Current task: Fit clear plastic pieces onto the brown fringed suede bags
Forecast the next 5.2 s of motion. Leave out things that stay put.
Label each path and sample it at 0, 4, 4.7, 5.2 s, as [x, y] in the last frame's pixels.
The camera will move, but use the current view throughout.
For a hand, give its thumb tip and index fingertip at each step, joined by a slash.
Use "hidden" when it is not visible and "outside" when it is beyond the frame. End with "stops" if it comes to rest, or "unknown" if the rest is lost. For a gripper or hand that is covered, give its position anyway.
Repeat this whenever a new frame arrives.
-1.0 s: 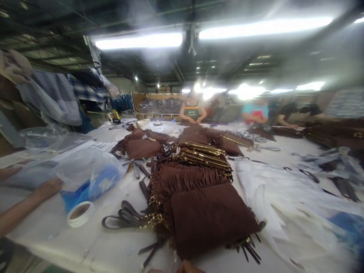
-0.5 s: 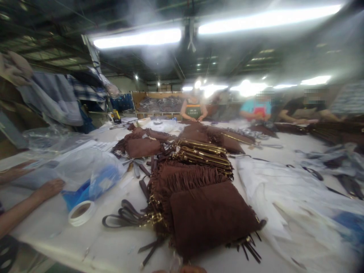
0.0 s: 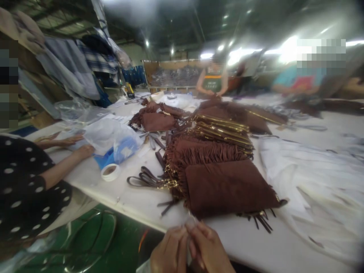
clear plastic sleeve: [188, 239] [180, 254] [181, 246] [185, 249]
left hand: [184, 241]/[191, 235] [183, 231]/[182, 240] [181, 232]/[182, 238] [185, 230]/[185, 238]
right hand: [187, 221]/[190, 244] [192, 245]/[191, 250] [187, 232]/[187, 231] [198, 242]/[195, 236]

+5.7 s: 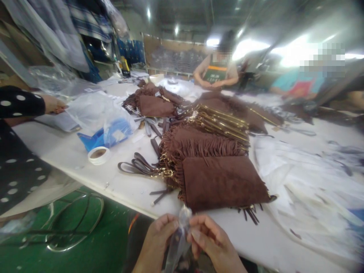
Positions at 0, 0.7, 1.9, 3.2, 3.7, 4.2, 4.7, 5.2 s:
clear plastic sleeve: [180, 239] [181, 236] [173, 234] [169, 238] [178, 238] [182, 237] [184, 241] [181, 237]
left hand: [180, 220]/[179, 227] [182, 227]/[179, 230] [178, 232]/[178, 229] [170, 225]/[174, 236] [173, 225]/[177, 237] [176, 225]/[179, 236] [177, 227]/[179, 236] [175, 222]/[176, 233]
right hand: [194, 228]/[190, 226] [191, 229]/[193, 233] [172, 223]/[176, 225] [171, 229]/[175, 234] [183, 228]/[184, 225] [188, 227]/[188, 223] [190, 227]/[190, 226] [183, 227]/[184, 232]

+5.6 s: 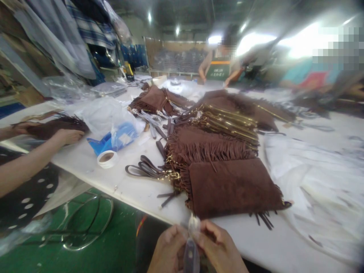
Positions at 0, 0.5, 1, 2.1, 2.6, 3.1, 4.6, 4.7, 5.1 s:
brown fringed suede bag: [233, 186] [233, 186] [233, 186] [233, 186] [233, 186] [230, 191] outside outside hidden
clear plastic sleeve: [192, 244] [196, 246] [191, 245] [185, 249] [190, 243] [187, 241] hidden hidden hidden
left hand: [189, 229]/[188, 239] [200, 236]/[203, 248] [194, 239]/[194, 243] [190, 239]/[192, 244] [193, 235]/[198, 239] [189, 232]/[183, 239] [184, 195]/[184, 191] [182, 181]/[184, 175] [183, 184]/[189, 173]
right hand: [193, 232]/[196, 241] [197, 232]/[198, 240] [192, 231]/[195, 241] [191, 237]/[188, 243] [227, 236]/[220, 228] [239, 227]/[238, 220] unknown

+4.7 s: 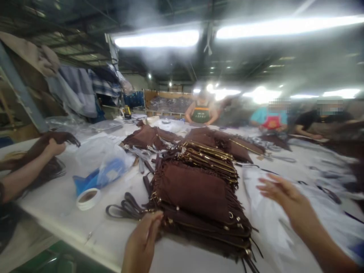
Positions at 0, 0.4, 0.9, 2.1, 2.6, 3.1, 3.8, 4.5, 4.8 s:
brown fringed suede bag: [195, 191] [192, 188] [199, 203] [185, 218] [183, 198] stops
left hand: [161, 219]/[164, 212] [164, 223]/[170, 210] [155, 220]/[161, 214] [158, 265]/[160, 250] unknown
right hand: [271, 182]/[258, 178] [193, 205]/[185, 196] [209, 226]/[199, 220] [206, 249]/[196, 237] outside outside outside/[342, 270] outside outside

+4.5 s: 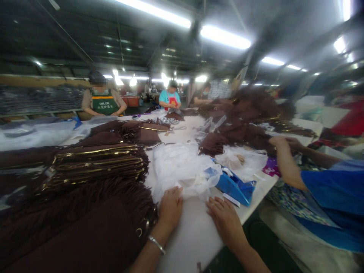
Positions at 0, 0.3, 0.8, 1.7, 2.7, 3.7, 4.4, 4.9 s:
clear plastic sleeve: hidden [194, 202] [193, 219] hidden hidden hidden hidden hidden
left hand: [180, 198]/[182, 189] [179, 208]/[183, 192] [191, 226]/[190, 226] unknown
right hand: [212, 210]/[206, 203] [214, 215]/[209, 214] [199, 218]/[203, 220] unknown

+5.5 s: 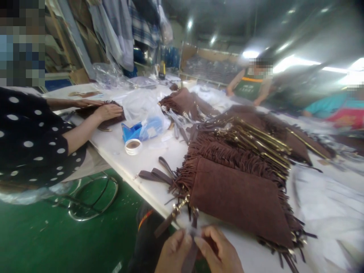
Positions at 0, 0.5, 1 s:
clear plastic sleeve: [190, 249] [196, 235] [192, 232]
left hand: [192, 235]/[200, 239] [185, 222]/[194, 225] [190, 216]/[190, 218]
right hand: [197, 239]/[200, 246] [203, 220]/[200, 231] [201, 218]/[197, 227]

